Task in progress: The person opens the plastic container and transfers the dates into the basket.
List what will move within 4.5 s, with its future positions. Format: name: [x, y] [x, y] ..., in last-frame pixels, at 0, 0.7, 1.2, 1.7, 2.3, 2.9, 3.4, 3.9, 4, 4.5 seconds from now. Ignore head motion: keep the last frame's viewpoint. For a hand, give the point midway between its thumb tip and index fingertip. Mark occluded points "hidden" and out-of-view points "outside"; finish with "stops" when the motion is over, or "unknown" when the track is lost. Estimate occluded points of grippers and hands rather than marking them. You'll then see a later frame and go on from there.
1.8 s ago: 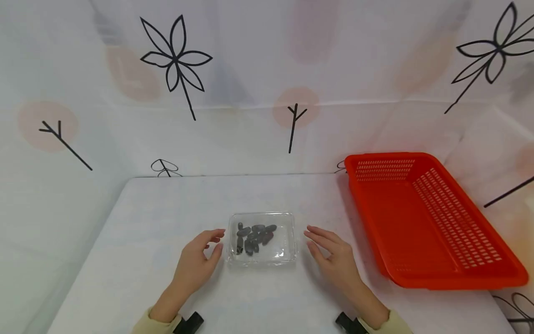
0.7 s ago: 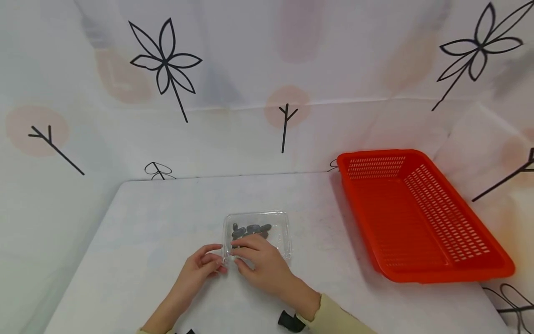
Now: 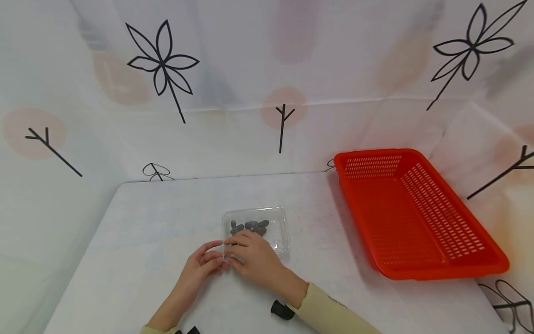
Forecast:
right hand: [233, 258] [231, 260] [232, 257] [233, 254] [233, 247] [235, 244] [246, 216] [235, 243] [235, 245] [250, 249]

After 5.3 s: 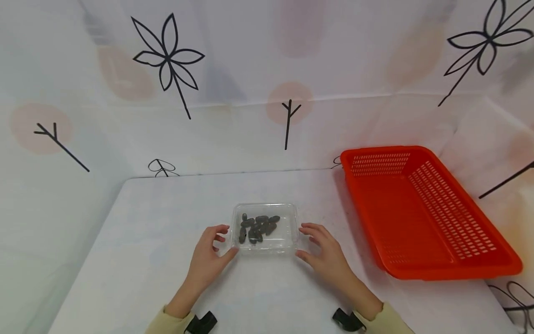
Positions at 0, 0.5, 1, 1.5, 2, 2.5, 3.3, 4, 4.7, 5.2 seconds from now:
left hand: [240, 239] [243, 237] [259, 238] [278, 238] [281, 237] [282, 236] [279, 233] [286, 230] stops
right hand: [306, 243] [302, 240] [301, 238] [299, 240] [298, 235] [296, 239] [298, 236] [299, 239] stops

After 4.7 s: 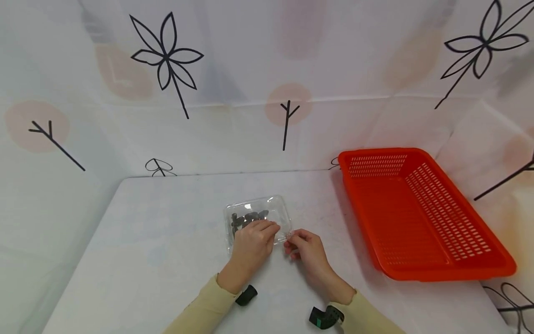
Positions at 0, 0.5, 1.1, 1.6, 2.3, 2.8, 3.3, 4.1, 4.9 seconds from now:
left hand: [283, 230] [283, 229] [279, 206] [270, 195] [235, 194] [231, 214] [238, 223] stops
right hand: [295, 240] [295, 241] [294, 242] [295, 241] [297, 240] [298, 240] [299, 240] [309, 225] [278, 207]

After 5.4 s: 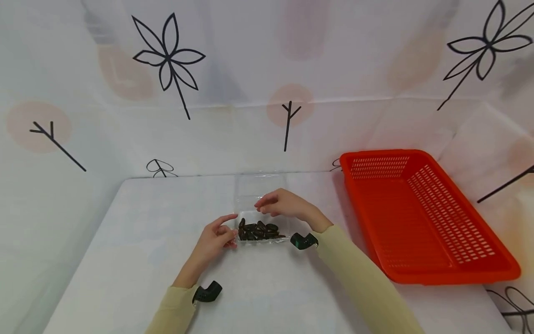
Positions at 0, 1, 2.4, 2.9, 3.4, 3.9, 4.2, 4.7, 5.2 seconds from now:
dark brown date: [261, 225] [263, 225] [262, 226] [260, 217] [273, 197] [316, 194] [350, 191] [379, 196] [380, 211]
right hand: [266, 209] [269, 225] [271, 226] [269, 216] [284, 197] [328, 195] [361, 192] [392, 198] [394, 204]

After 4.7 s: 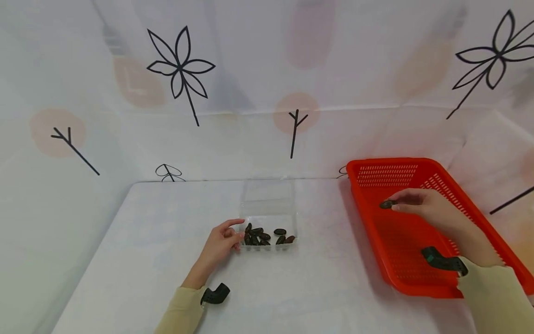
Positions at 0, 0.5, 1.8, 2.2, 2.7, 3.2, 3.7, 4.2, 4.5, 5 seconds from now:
dark brown date: [386, 204] [387, 219] hidden hidden hidden hidden hidden hidden hidden hidden
right hand: [400, 206] [402, 213] [350, 197] [307, 212] [288, 220] [287, 233] [289, 236] [290, 239] [290, 240] [286, 233]

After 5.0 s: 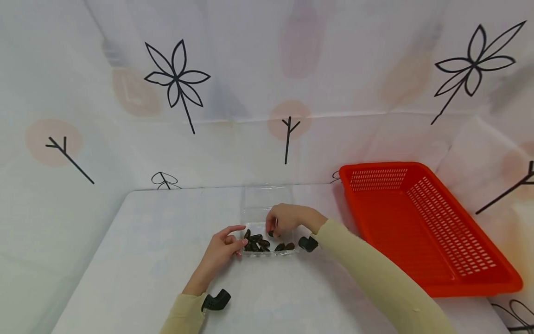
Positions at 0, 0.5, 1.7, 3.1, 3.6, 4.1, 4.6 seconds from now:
dark brown date: [271, 233] [272, 219] [365, 200] [405, 261] stops
right hand: [280, 237] [279, 222] [372, 199] [387, 213] [362, 217] [331, 235] [305, 242]

